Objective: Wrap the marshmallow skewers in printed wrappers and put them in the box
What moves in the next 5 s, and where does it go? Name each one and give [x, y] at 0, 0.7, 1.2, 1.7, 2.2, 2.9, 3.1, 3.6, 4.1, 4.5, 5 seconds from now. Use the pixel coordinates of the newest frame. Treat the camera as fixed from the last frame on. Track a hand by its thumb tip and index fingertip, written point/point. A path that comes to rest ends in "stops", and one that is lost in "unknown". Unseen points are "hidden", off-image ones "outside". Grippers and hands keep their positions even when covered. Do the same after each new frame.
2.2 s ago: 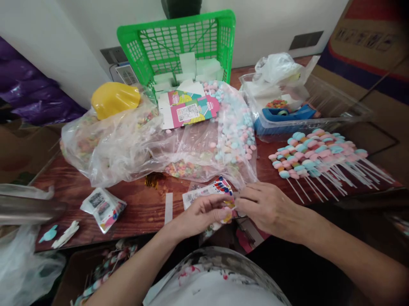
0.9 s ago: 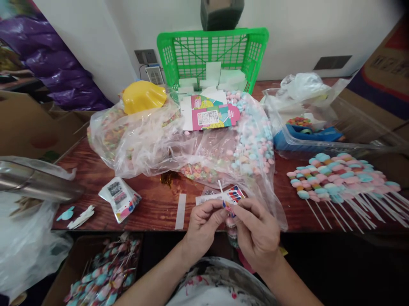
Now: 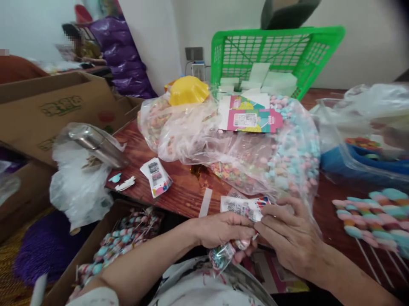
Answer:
wrapped marshmallow skewer: [231, 250] [194, 244] [171, 227] [176, 219] [178, 222] [202, 207] [215, 207] [230, 227] [229, 228] [229, 248] [229, 271]
gold twist tie: hidden hidden hidden hidden [208, 176] [222, 187] [226, 196] [230, 197] [235, 205] [244, 226] [256, 266]
left hand: [260, 234]/[250, 246] [219, 230]/[215, 239] [183, 206]/[182, 219] [182, 199]/[184, 206] [184, 200]/[184, 205] [212, 191]/[213, 196] [223, 201]/[226, 207] [240, 205]/[236, 215] [244, 210]/[240, 221] [257, 240]/[249, 246] [266, 287]/[258, 289]
right hand: [265, 228]/[252, 229] [228, 220]/[224, 230] [204, 173]/[202, 175] [214, 172]/[211, 172] [209, 168]/[206, 170] [225, 180]/[221, 182] [226, 192]/[226, 198] [250, 212]/[236, 202] [247, 219]/[245, 218] [256, 239]/[255, 248] [266, 291]/[253, 285]

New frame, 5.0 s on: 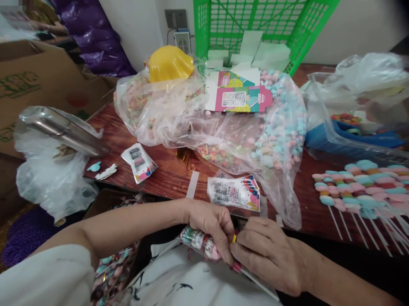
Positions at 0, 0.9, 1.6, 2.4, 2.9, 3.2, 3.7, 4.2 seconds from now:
wrapped marshmallow skewer: [208, 247] [244, 175] [123, 239] hidden hidden hidden hidden hidden
gold twist tie: [234, 240] [247, 203] hidden hidden hidden hidden hidden hidden
left hand: [239, 258]/[235, 259] [246, 205]/[261, 210] [131, 241]/[138, 237] [230, 195]/[240, 192] [238, 193]/[241, 192] [238, 188]/[237, 195] [235, 190]/[235, 196] [233, 195]/[234, 198]
right hand: [243, 260]/[231, 256] [252, 196]/[256, 208] [239, 233]/[234, 234] outside outside outside [364, 199]/[353, 206] [382, 217]/[355, 211]

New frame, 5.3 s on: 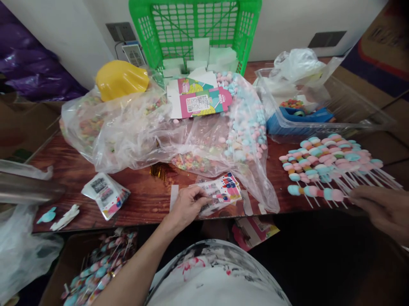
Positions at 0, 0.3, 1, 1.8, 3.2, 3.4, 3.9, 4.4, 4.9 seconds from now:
pink and blue marshmallow skewer: hidden [277, 198] [241, 198] [236, 198] [233, 226] [236, 226] [236, 228] [234, 234] [231, 230]
clear printed wrapper: [219, 196] [218, 196] [210, 205] [210, 203] [226, 228] [230, 231] [235, 231] [229, 236] [229, 230]
left hand: [211, 199]/[207, 202] [210, 199]/[209, 200] [210, 202]/[210, 204] [214, 202]/[217, 191] [253, 253]/[240, 232] [252, 259]/[243, 229] [256, 252]/[255, 224] [237, 283]/[250, 245] [250, 260]/[240, 243]

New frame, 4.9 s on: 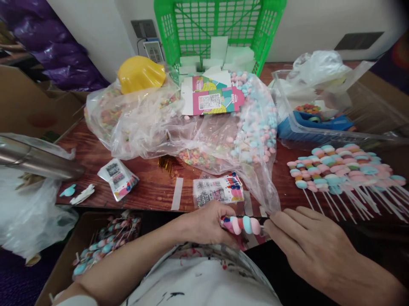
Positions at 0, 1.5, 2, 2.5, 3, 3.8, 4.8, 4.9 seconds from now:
pink and blue marshmallow skewer: [229, 224] [219, 181] [198, 183] [194, 175] [189, 171] [182, 174] [194, 171] [194, 171]
clear printed wrapper: [226, 224] [204, 167] [184, 173] [181, 167] [182, 166] [166, 164] [184, 161] [184, 161]
right hand: [282, 233]/[264, 230] [241, 204]/[239, 202] [221, 203]/[218, 208] [218, 193]/[212, 190] [209, 187]/[210, 199] [205, 190]/[204, 198] [215, 191]/[201, 183] [215, 191]/[202, 184]

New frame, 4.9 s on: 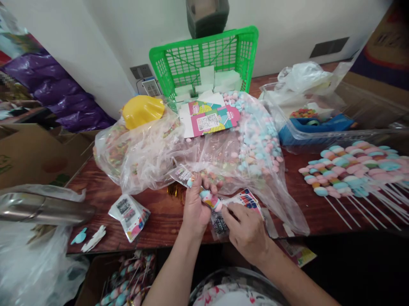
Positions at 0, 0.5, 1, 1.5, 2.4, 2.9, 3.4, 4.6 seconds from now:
pink and blue marshmallow skewer: [208, 197] [207, 196] [209, 197] [205, 198] [205, 188] [217, 183] [235, 237] [212, 241]
clear printed wrapper: [196, 188] [198, 189] [202, 191] [199, 194] [202, 185] [217, 179] [232, 234] [212, 241]
left hand: [201, 175]/[204, 185] [202, 179]/[207, 183] [214, 189]/[215, 192] [215, 195]/[215, 197] [224, 189]/[220, 202] [237, 205]/[226, 215] [239, 251]/[223, 252] [209, 253]/[207, 265]
right hand: [234, 216]/[219, 210] [229, 211]/[230, 211] [232, 209]/[235, 204] [230, 209]/[235, 195] [234, 214]/[227, 217] [250, 212]/[236, 202] [242, 242]/[232, 238] [216, 237]/[212, 238]

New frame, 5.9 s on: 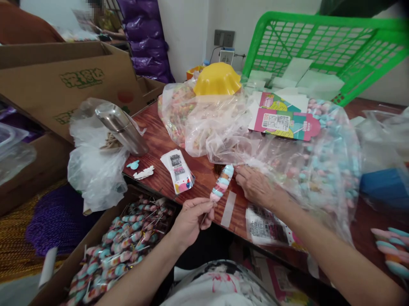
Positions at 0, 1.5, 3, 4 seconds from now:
pink and blue marshmallow skewer: [221, 185] [256, 166] [332, 255] hidden
clear printed wrapper: [223, 181] [259, 164] [338, 258] hidden
gold twist tie: hidden [268, 158] [285, 221] hidden
left hand: [214, 204]/[215, 207] [248, 177]/[246, 182] [293, 238]/[289, 241] [338, 260]/[337, 264]

